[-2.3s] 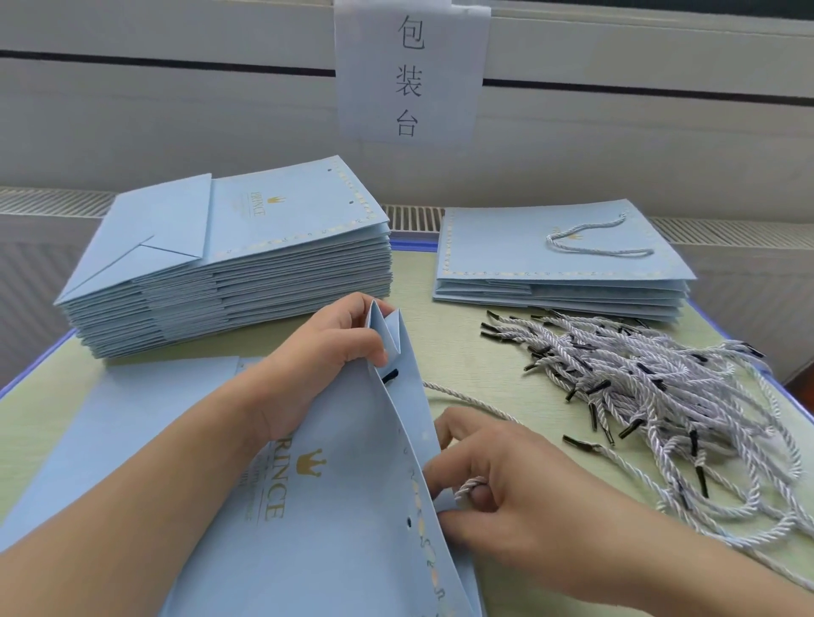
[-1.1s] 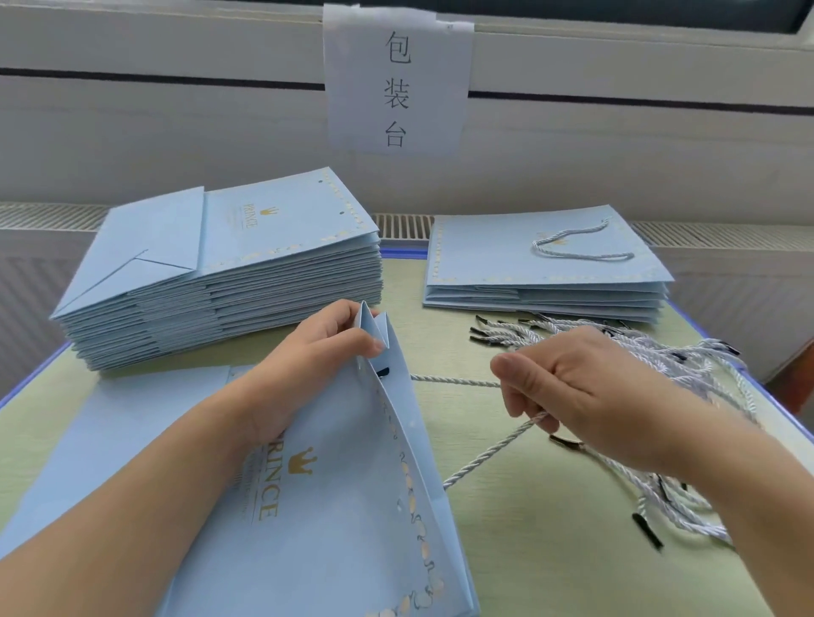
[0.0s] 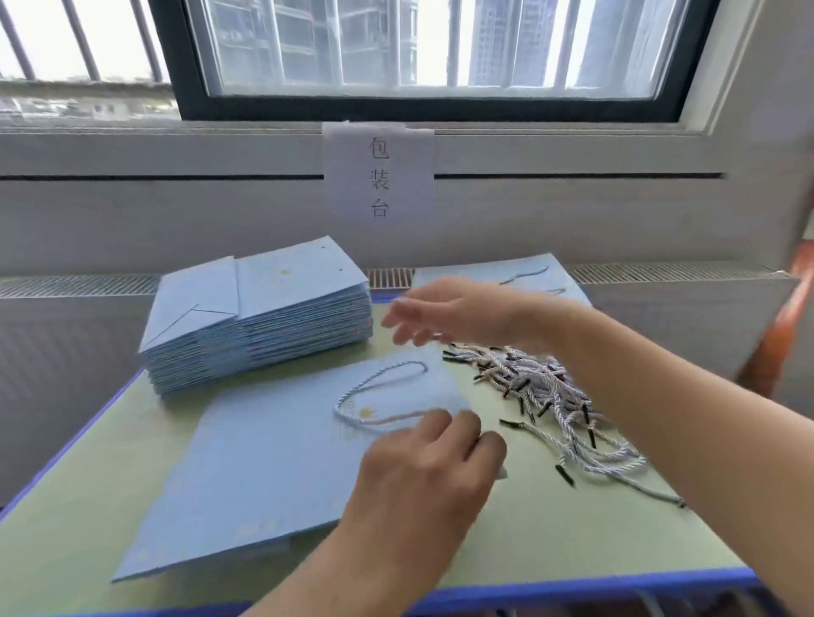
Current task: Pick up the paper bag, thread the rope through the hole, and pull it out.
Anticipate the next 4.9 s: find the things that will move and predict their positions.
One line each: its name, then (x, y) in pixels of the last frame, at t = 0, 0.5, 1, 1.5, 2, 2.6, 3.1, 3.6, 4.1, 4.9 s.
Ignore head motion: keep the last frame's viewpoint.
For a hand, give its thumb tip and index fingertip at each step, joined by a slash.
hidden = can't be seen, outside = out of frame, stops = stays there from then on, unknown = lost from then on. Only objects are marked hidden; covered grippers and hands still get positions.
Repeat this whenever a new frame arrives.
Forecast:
light blue paper bag: (299, 452) (334, 468) (319, 470) (315, 470) (295, 468) (296, 458) (296, 458) (295, 456) (298, 455) (295, 461)
white twisted rope with black tips: (341, 407) (387, 455) (369, 468) (350, 470) (328, 474) (322, 475) stops
white twisted rope with black tips: hidden hidden hidden (512, 333) (525, 289) (518, 467) (520, 472) (506, 467) (505, 466) (505, 417)
left hand: (468, 439)/(468, 465) (421, 349)/(412, 329) (451, 382)/(431, 361) (437, 382)/(438, 358) (409, 376)/(420, 353) (389, 376)/(412, 345) (389, 377)/(412, 345) (388, 376)/(412, 343) (391, 375)/(414, 344) (392, 370)/(415, 349)
right hand: (385, 300)/(382, 333) (475, 361)/(457, 357) (476, 335)/(508, 345) (469, 285)/(469, 287) (520, 149)/(498, 142) (418, 376)/(408, 385) (430, 370)/(423, 376) (392, 387)/(394, 393) (393, 383)/(408, 371) (390, 368)/(391, 371)

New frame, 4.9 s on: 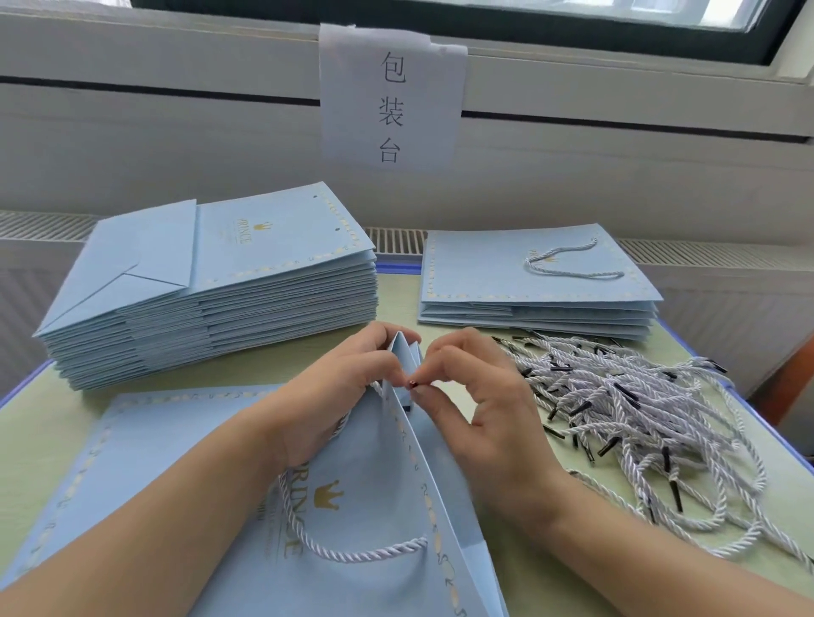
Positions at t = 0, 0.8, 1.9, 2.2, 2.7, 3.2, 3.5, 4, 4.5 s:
light blue paper bag: (261, 509) (254, 499) (249, 493) stops
white twisted rope with black tips: (300, 537) (290, 521) (277, 507) (277, 509) (277, 509) (277, 508) (278, 507) (274, 507) (271, 507)
white twisted rope with black tips: (579, 478) (552, 400) (489, 409) (488, 410) (487, 413) (484, 418) (482, 416) (474, 414) (487, 415)
left hand: (405, 382)/(434, 347) (381, 371)/(409, 330) (363, 362)/(391, 322) (364, 362)/(392, 322) (366, 363)/(394, 324) (363, 360)/(390, 320) (362, 361)/(391, 319) (356, 359)/(386, 317) (351, 358)/(386, 315)
right hand: (404, 383)/(405, 386) (508, 358)/(504, 353) (450, 422)/(449, 433) (443, 453)/(464, 467) (454, 458)/(478, 457) (426, 453)/(437, 472) (453, 446)/(459, 441) (420, 492)/(420, 506) (438, 481)/(442, 481)

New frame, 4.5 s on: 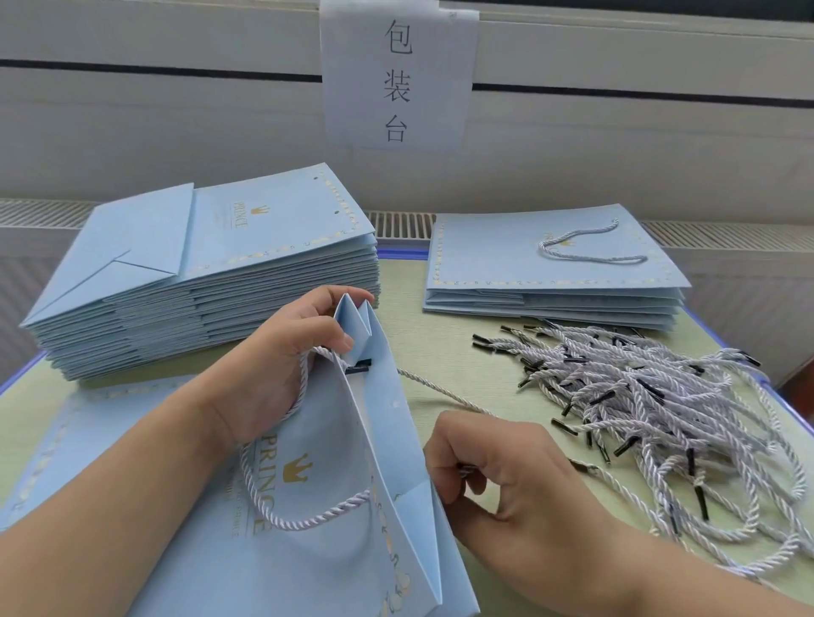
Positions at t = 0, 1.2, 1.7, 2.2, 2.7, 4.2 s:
light blue paper bag: (239, 490) (242, 481) (242, 481) (240, 483) (241, 487) (305, 477)
white twisted rope with black tips: (261, 506) (256, 506) (256, 506) (254, 504) (260, 509) (282, 414)
white twisted rope with black tips: (490, 415) (475, 423) (473, 427) (464, 424) (476, 460) hidden
left hand: (346, 350)/(386, 303) (342, 359)/(385, 304) (345, 358)/(385, 304) (356, 356)/(389, 309) (370, 380)/(396, 318) (372, 205)/(348, 234)
right hand: (435, 485)/(438, 488) (405, 504)/(403, 512) (398, 517)/(400, 524) (426, 505)/(407, 442) (379, 510)/(379, 528) (505, 269)/(444, 347)

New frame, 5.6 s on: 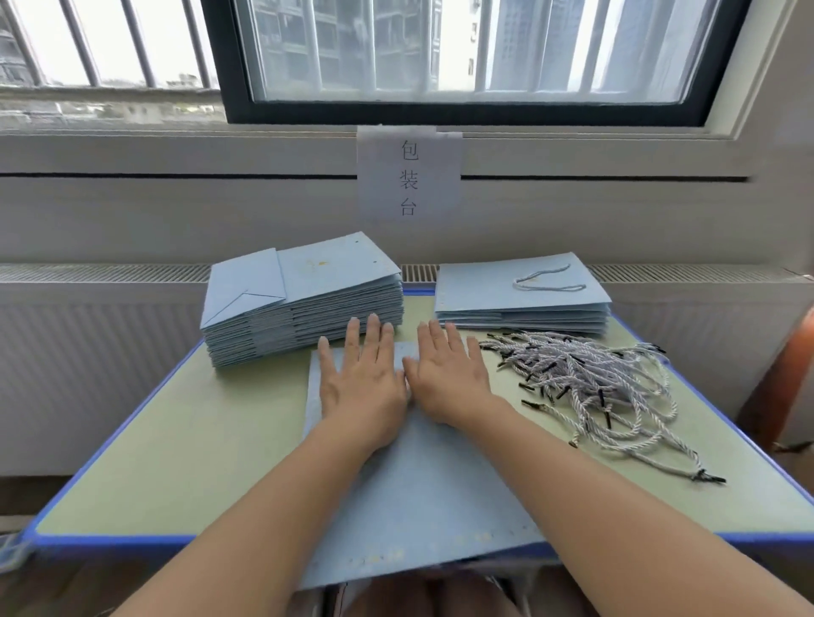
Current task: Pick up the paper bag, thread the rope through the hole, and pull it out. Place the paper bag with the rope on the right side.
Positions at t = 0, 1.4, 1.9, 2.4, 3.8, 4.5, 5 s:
light blue paper bag: (407, 452) (467, 369) (515, 229) (517, 262) (519, 275) stops
light blue paper bag: (296, 274) (296, 274) (296, 274) (296, 274) (339, 317) (350, 455) (339, 447)
white twisted rope with black tips: hidden (437, 319) (532, 199) (523, 253) (517, 265) stops
left hand: (396, 362)/(381, 322) (423, 349)/(394, 281) (512, 246)/(502, 258) (452, 275)/(445, 269) (366, 385)/(368, 346) (470, 362)/(438, 350) (443, 366)/(445, 350)
right hand: (409, 354)/(424, 320) (525, 276)/(512, 284) (618, 246)/(620, 237) (583, 269)/(583, 263) (426, 274)/(410, 279) (472, 394)/(466, 381) (491, 341)/(484, 348)

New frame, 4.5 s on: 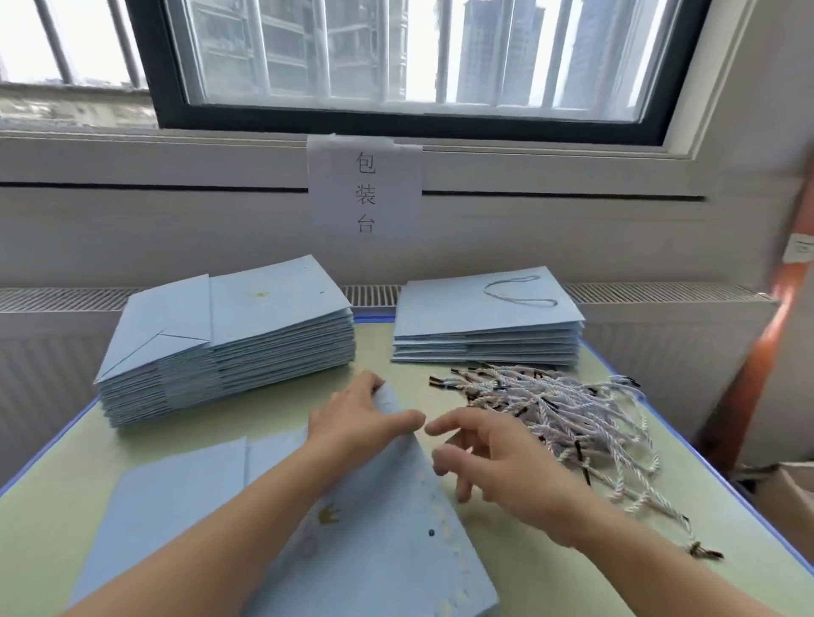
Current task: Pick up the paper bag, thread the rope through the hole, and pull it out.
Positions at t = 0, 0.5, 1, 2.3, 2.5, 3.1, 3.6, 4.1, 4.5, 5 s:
light blue paper bag: (286, 528) (270, 524) (272, 521) (268, 526) (269, 527) (272, 528) (273, 531) (270, 532) (270, 531) (250, 522)
white twisted rope with black tips: hidden (491, 398) (495, 375) (496, 507) (488, 509) (487, 536) (481, 502) (476, 406) (503, 340) (476, 395)
left hand: (429, 411)/(393, 392) (397, 418)/(401, 394) (392, 417)/(400, 390) (383, 422)/(399, 387) (382, 422)/(400, 386) (372, 412)/(398, 379) (372, 413)/(398, 383) (376, 409)/(398, 388) (373, 406)/(395, 388) (355, 402)/(380, 382)
right hand: (430, 455)/(423, 439) (454, 379)/(447, 387) (474, 320)/(472, 322) (399, 422)/(389, 427) (387, 426)/(380, 432) (370, 438)/(360, 433) (384, 414)/(389, 418) (458, 402)/(451, 407) (519, 308)/(503, 313) (546, 297)/(535, 300)

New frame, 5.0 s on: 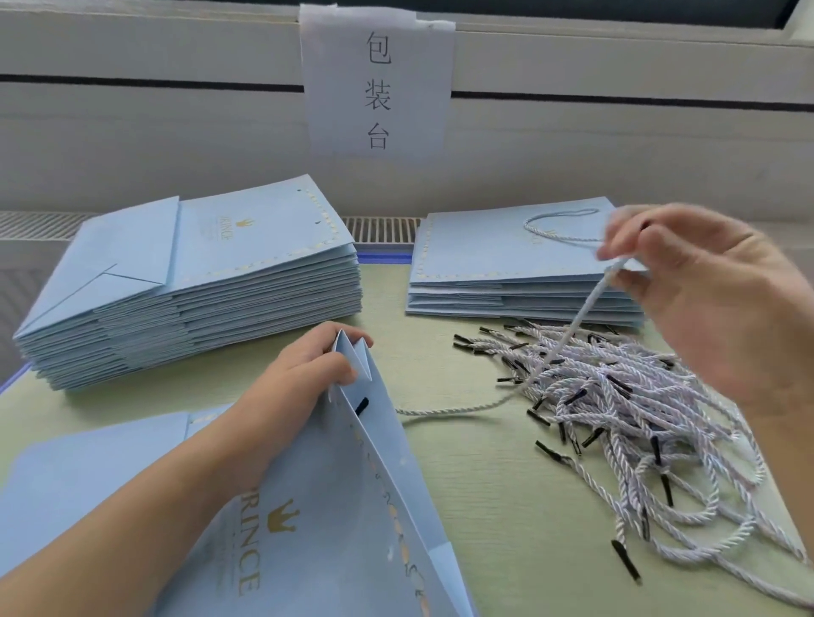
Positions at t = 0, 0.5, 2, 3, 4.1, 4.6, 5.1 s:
light blue paper bag: (223, 515) (221, 512) (221, 509) (217, 510) (218, 522) (81, 475) (184, 594)
white twisted rope with black tips: (528, 382) (465, 417) (465, 449) (466, 480) (523, 376) (476, 354) (426, 331)
left hand: (353, 376)/(388, 348) (332, 378)/(368, 343) (350, 396)/(377, 349) (335, 377)/(365, 338) (361, 363)/(372, 358) (359, 118)/(335, 79) (483, 543)/outside
right hand: (670, 235)/(639, 239) (419, 511)/(382, 513) (392, 542)/(364, 557) (423, 413)/(406, 413) (467, 320)/(463, 337) (484, 166)/(379, 311) (400, 355)/(399, 327)

